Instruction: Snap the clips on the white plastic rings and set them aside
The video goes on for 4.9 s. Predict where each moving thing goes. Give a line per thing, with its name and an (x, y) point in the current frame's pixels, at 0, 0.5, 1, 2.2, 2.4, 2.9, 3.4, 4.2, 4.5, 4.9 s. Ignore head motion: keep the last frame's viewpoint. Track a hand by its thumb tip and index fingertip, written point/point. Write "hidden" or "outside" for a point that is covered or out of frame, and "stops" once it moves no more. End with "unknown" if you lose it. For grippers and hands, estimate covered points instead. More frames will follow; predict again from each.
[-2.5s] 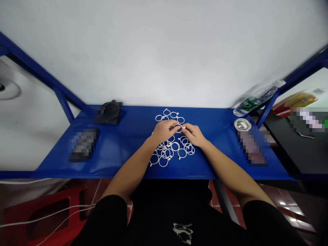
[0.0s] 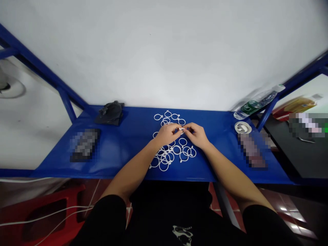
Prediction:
white plastic clip ring: (180, 128) (178, 130) (179, 132) (167, 116) (165, 112) (163, 108) stops
white plastic clip ring: (183, 141) (183, 141) (183, 141) (183, 141) (183, 141) (182, 135) (180, 135) (181, 133) (181, 136) (182, 136)
left hand: (181, 131)/(182, 130) (177, 132)/(180, 132) (175, 131)/(179, 133) (166, 118)/(169, 113) (171, 122)/(172, 116) (180, 135)/(184, 134) (180, 132)/(177, 135) stops

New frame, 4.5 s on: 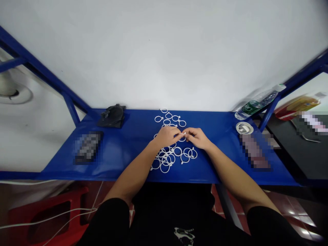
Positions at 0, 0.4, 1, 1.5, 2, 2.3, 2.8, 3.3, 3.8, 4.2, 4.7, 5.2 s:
white plastic clip ring: (182, 137) (182, 137) (182, 137) (183, 136) (191, 134) (183, 125) stops
white plastic clip ring: hidden hidden (158, 138) (158, 138) (158, 138) (158, 138) (177, 132) (183, 134) (171, 122) (176, 119) stops
white plastic clip ring: (172, 144) (172, 144) (172, 144) (172, 144) (172, 144) (172, 144) (172, 144) (172, 144) (172, 144) (181, 132) (179, 140) (180, 134)
left hand: (183, 134)/(178, 138) (183, 134)/(178, 138) (173, 116)/(171, 115) (175, 120)/(172, 113) (161, 130)/(158, 131) (157, 135)/(156, 136) (176, 131)/(177, 134) (182, 135)/(181, 141) (171, 127)/(170, 125) (176, 132)/(181, 130) (176, 137)/(179, 139) (176, 133)/(180, 130)
right hand: (184, 135)/(182, 136) (184, 135)/(183, 136) (186, 136)/(184, 137) (188, 136)/(184, 136) (193, 131)/(188, 131) (190, 126)/(188, 119) (181, 135)/(179, 132) (188, 134)/(184, 137) (178, 144)/(174, 145) (183, 134)/(184, 135) (181, 138)/(183, 141) (182, 136)/(184, 138)

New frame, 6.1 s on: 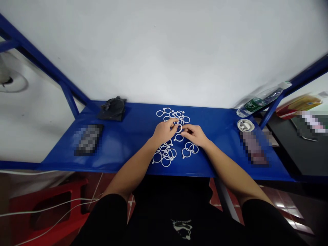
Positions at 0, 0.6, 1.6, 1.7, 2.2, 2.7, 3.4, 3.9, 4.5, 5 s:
white plastic clip ring: (178, 128) (182, 130) (184, 130) (184, 131) (174, 118) hidden hidden hidden hidden hidden
white plastic clip ring: (179, 138) (179, 138) (179, 138) (179, 138) (179, 138) (181, 129) (179, 131) (170, 119) hidden hidden
white plastic clip ring: (189, 146) (189, 146) (189, 146) (189, 146) (189, 146) (189, 146) (189, 146) (189, 146) (189, 137) (187, 130)
left hand: (176, 125)/(179, 121) (185, 132)/(178, 136) (181, 129)/(176, 136) (182, 130)/(177, 137) (173, 120)/(174, 118) (179, 130)/(184, 127) (177, 131)/(178, 131) (169, 120)/(173, 116) (172, 123)/(173, 119) (185, 134)/(187, 127)
right hand: (180, 133)/(180, 130) (186, 127)/(186, 130) (187, 130)/(184, 131) (188, 130)/(185, 132) (180, 134)/(180, 133) (182, 130)/(182, 132) (180, 133)/(180, 133) (190, 132)/(189, 130) (189, 134)/(188, 135) (188, 128)/(188, 127)

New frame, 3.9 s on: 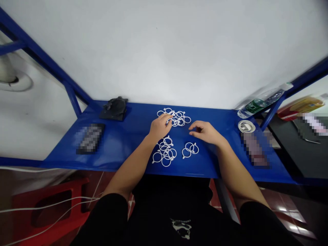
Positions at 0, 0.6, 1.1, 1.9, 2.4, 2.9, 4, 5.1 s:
white plastic clip ring: (190, 147) (188, 138) (186, 131) (181, 133) (182, 132) (173, 123) hidden hidden
white plastic clip ring: (194, 149) (194, 149) (194, 149) (194, 149) (194, 149) (193, 146) (183, 131) (176, 123)
left hand: (169, 121)/(173, 117) (172, 124)/(173, 119) (185, 134)/(187, 128) (182, 129)/(183, 132) (184, 130)/(184, 132) (176, 124)/(176, 123) (181, 129)/(181, 132) (175, 124)/(174, 127)
right hand: (189, 133)/(189, 130) (188, 134)/(187, 135) (188, 128)/(188, 128) (184, 132)/(183, 134) (186, 131)/(181, 131) (192, 144)/(191, 141) (187, 131)/(183, 133) (177, 140)/(175, 142)

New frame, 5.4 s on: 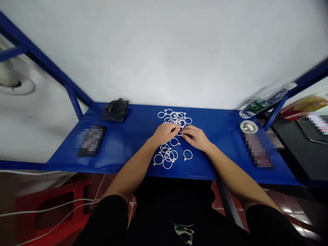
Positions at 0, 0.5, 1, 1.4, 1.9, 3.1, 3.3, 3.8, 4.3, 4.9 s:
white plastic clip ring: (180, 133) (181, 133) (181, 134) (181, 134) (191, 119) (188, 120) stops
white plastic clip ring: (174, 142) (174, 142) (174, 142) (174, 142) (174, 142) (181, 137) (182, 137) (182, 134) (184, 133) (171, 120)
left hand: (179, 128)/(180, 131) (180, 132)/(181, 132) (178, 133)/(180, 132) (177, 133)/(178, 135) (176, 131)/(179, 129) (180, 132)/(178, 134) (180, 133)/(179, 134) (183, 133)/(180, 136) (185, 135)/(182, 138) (174, 122)/(173, 122)
right hand: (183, 135)/(179, 134) (181, 138)/(182, 139) (181, 138)/(180, 138) (181, 137)/(179, 138) (189, 125)/(185, 123) (184, 133)/(184, 136) (184, 134)/(184, 137) (187, 134)/(184, 136) (188, 134)/(184, 136) (184, 136)/(183, 132)

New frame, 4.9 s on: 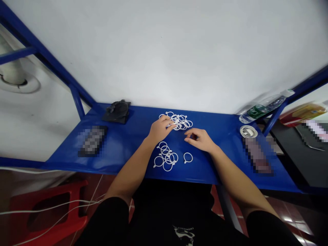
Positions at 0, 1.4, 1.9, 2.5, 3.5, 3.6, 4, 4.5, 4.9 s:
white plastic clip ring: (188, 157) (185, 136) (184, 133) (182, 133) (189, 123) stops
white plastic clip ring: (163, 146) hidden hidden hidden (172, 142) (177, 139) (183, 137) (188, 134) (171, 120)
left hand: (175, 124)/(174, 124) (182, 133)/(184, 132) (181, 132)/(184, 132) (175, 131)/(180, 131) (172, 138)/(170, 140) (175, 136)/(173, 138) (181, 133)/(182, 136) (186, 135)/(182, 136) (173, 123)/(172, 115)
right hand: (185, 139)/(184, 135) (188, 133)/(184, 139) (186, 134)/(183, 139) (184, 135)/(182, 136) (184, 135)/(181, 134) (184, 136)/(182, 135) (185, 136)/(184, 139) (190, 135)/(185, 136) (182, 142)/(171, 141)

